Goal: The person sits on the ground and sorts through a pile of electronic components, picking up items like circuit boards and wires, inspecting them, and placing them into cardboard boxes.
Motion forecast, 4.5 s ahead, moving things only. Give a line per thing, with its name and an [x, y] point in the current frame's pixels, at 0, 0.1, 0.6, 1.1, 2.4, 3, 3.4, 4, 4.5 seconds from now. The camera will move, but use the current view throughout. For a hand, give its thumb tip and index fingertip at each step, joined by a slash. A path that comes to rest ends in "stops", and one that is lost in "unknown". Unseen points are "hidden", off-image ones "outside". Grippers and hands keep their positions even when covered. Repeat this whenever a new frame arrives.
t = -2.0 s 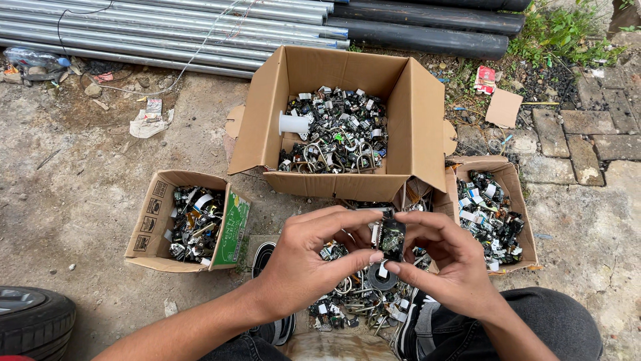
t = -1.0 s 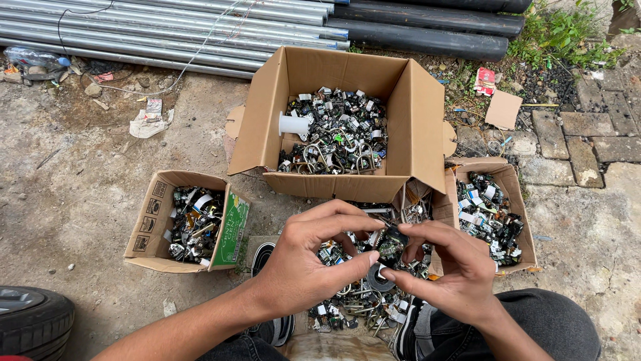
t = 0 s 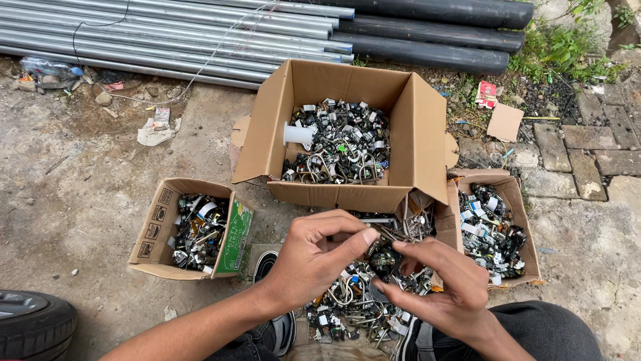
black optical pickup module with circuit board: [384, 256] [387, 258] [386, 249] [391, 250] [449, 224] [506, 221] [476, 228] hidden hidden
left hand: [373, 234]/[376, 243] [374, 243]/[382, 240] [367, 253]/[387, 228] [378, 246]/[371, 244] [457, 226]/[428, 227] [484, 232]/[483, 228] [497, 240]/[491, 243] [474, 240]/[470, 242] [391, 255]/[388, 258]
right hand: [375, 280]/[397, 242] [379, 278]/[400, 242] [380, 271]/[403, 233] [383, 284]/[395, 226] [450, 237]/[446, 213] [493, 222]/[492, 208] [469, 229]/[474, 221] [468, 215]/[466, 210] [443, 216]/[433, 207]

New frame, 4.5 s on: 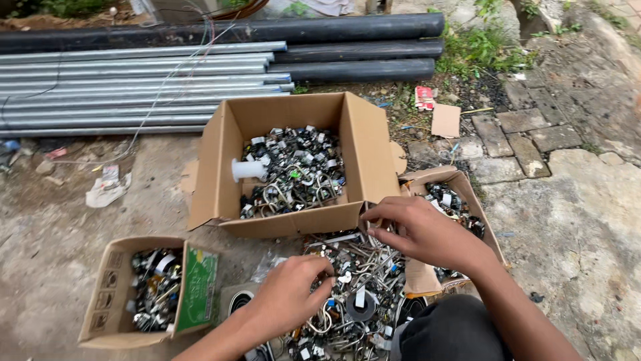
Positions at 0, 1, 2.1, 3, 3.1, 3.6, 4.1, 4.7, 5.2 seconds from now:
black and metal component with green circuit edge: hidden hidden [336, 268] [332, 306] [333, 298] [331, 271] [324, 280] [323, 281] [318, 275]
left hand: [333, 279]/[332, 282] [315, 268]/[322, 267] [319, 274]/[326, 274] [330, 324]/[331, 279] [325, 310]/[323, 271] [315, 280]/[321, 261] [315, 304]/[322, 261] [314, 297]/[316, 282] [311, 292]/[314, 271]
right hand: [367, 233]/[360, 225] [332, 278]/[328, 265] [337, 278]/[336, 270] [342, 319]/[339, 298] [341, 311]/[348, 294] [346, 288]/[348, 284] [342, 299]/[346, 288] [351, 281]/[350, 276] [336, 295]/[338, 253]

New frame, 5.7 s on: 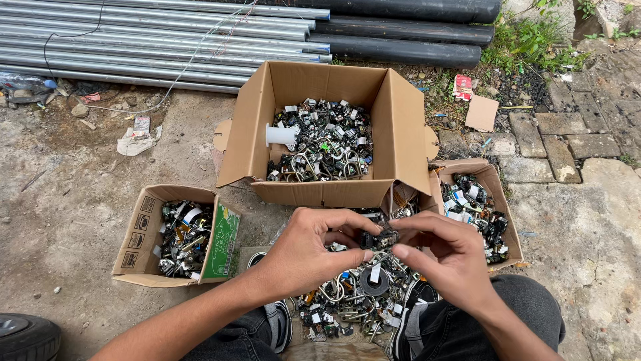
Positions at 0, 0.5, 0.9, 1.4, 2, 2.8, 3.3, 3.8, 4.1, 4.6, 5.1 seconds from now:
black and metal component with green circuit edge: [380, 239] [377, 237] [378, 236] [374, 225] [358, 218] [344, 160] [305, 150] hidden hidden hidden hidden
left hand: [371, 254]/[382, 232] [369, 251]/[379, 230] [370, 252]/[379, 232] [361, 234]/[378, 216] [336, 226]/[363, 201] [308, 173]/[312, 163] [309, 231]/[310, 230] [311, 235]/[313, 233] [310, 198]/[316, 199] [347, 265]/[348, 256] [333, 230]/[338, 228]
right hand: [393, 249]/[391, 224] [410, 220]/[394, 202] [386, 241]/[389, 209] [393, 221]/[383, 199] [363, 232]/[369, 207] [344, 170]/[338, 154] [306, 158]/[306, 150] [300, 160]/[300, 163] [308, 171]/[316, 176] [368, 256]/[364, 253] [382, 260]/[381, 254]

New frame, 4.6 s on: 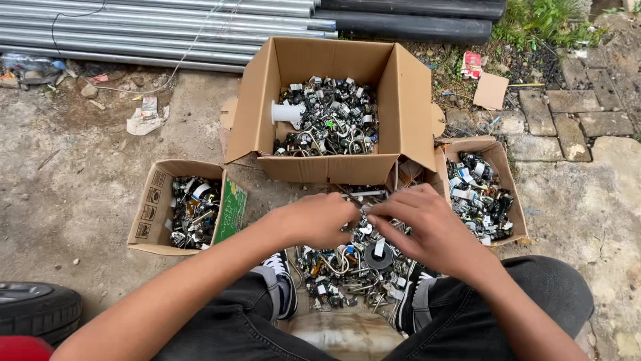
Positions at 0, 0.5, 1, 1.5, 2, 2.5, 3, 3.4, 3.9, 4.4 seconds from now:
small electronic module with orange ribbon and white connector: hidden hidden hidden hidden [344, 200] [348, 199] [376, 203] [388, 220] [368, 221] [379, 209]
left hand: [351, 234]/[353, 226] [339, 208]/[344, 206] [354, 197]/[347, 206] [354, 196]/[351, 199] [354, 199]/[346, 199] [357, 197]/[349, 202] [379, 211]/[375, 206] [383, 233]/[389, 214] [365, 234]/[381, 200] [363, 220]/[378, 192]
right hand: [372, 221]/[368, 219] [385, 225]/[384, 218] [369, 190]/[371, 197] [372, 189]/[369, 191] [378, 194]/[380, 189] [382, 196]/[382, 190] [395, 208]/[393, 200] [392, 232]/[390, 199] [378, 239]/[379, 209] [388, 227]/[393, 215]

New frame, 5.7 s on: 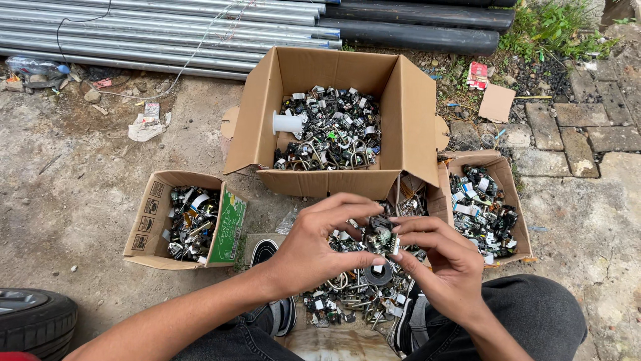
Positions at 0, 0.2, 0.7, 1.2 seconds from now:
small electronic module with orange ribbon and white connector: [382, 239] [379, 236] [381, 236] [385, 253]
left hand: [382, 262]/[384, 210] [379, 255]/[384, 227] [382, 258]/[386, 217] [382, 254]/[379, 237]
right hand: [395, 252]/[396, 244] [392, 260]/[390, 242] [391, 257]/[395, 244] [377, 267]/[380, 237]

